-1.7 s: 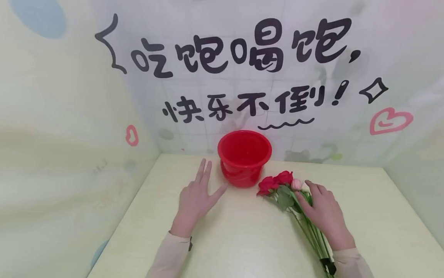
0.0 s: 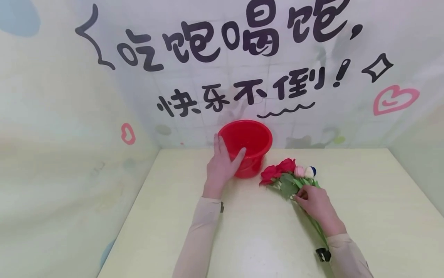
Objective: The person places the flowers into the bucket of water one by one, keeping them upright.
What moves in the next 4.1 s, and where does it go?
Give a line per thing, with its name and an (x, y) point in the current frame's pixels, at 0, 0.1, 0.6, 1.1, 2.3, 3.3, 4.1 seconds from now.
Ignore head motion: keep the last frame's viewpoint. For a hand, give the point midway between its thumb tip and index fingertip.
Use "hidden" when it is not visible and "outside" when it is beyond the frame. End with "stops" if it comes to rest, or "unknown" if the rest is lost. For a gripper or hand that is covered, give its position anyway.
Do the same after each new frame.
red rose with green stem: (291, 197) (291, 197) (292, 197) (291, 197) (292, 192) (300, 174) (307, 156)
right hand: (289, 198) (288, 198) (285, 199) (285, 198) (286, 191) (293, 169) (305, 145)

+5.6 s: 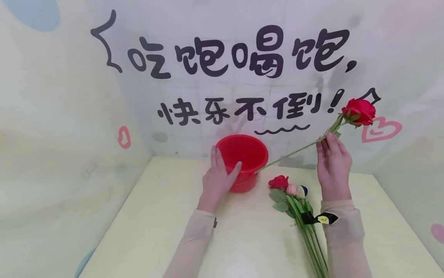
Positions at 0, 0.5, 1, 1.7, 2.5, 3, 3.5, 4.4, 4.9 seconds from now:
red rose with green stem: (316, 142) (315, 135) (304, 133) (288, 139) (277, 143) (273, 145) (271, 145) (271, 149) (271, 149)
right hand: (321, 132) (318, 128) (306, 126) (289, 133) (277, 136) (272, 139) (269, 140) (269, 143) (268, 145)

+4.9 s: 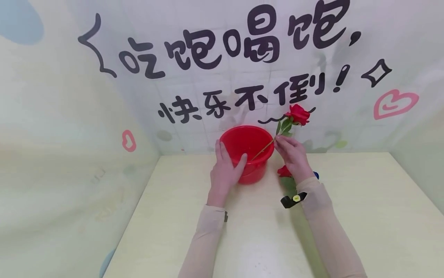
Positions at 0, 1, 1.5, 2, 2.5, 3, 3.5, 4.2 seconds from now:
right hand: (272, 135) (269, 136) (269, 138) (275, 141) (285, 149) (290, 164) (295, 173) (295, 180)

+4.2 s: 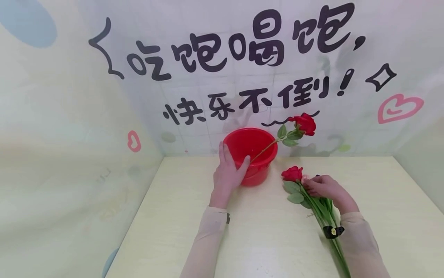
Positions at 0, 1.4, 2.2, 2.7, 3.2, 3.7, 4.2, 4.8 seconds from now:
red rose with green stem: (309, 204) (309, 204) (306, 201) (309, 199) (313, 198) (315, 196) (315, 197) (311, 196)
right hand: (298, 183) (290, 183) (288, 184) (291, 182) (296, 175) (297, 170) (299, 167) (300, 163)

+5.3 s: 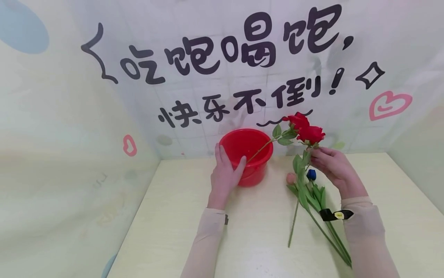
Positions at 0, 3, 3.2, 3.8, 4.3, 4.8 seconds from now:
red rose with green stem: (302, 181) (317, 131) (317, 131) (309, 135) (303, 137) (290, 143)
right hand: (303, 150) (342, 121) (340, 122) unknown

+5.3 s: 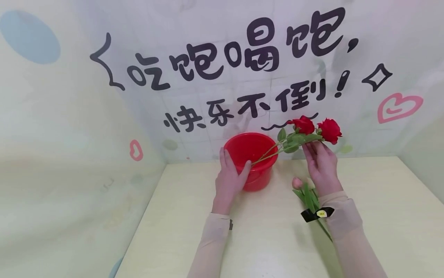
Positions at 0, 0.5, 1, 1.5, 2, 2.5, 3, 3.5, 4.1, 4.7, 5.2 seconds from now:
red rose with green stem: (291, 148) (287, 148) (285, 147) (280, 148) stops
right hand: (307, 136) (303, 136) (299, 136) (292, 137) (287, 138) (286, 138) (286, 142) (286, 150) (286, 161) (290, 168) (294, 172)

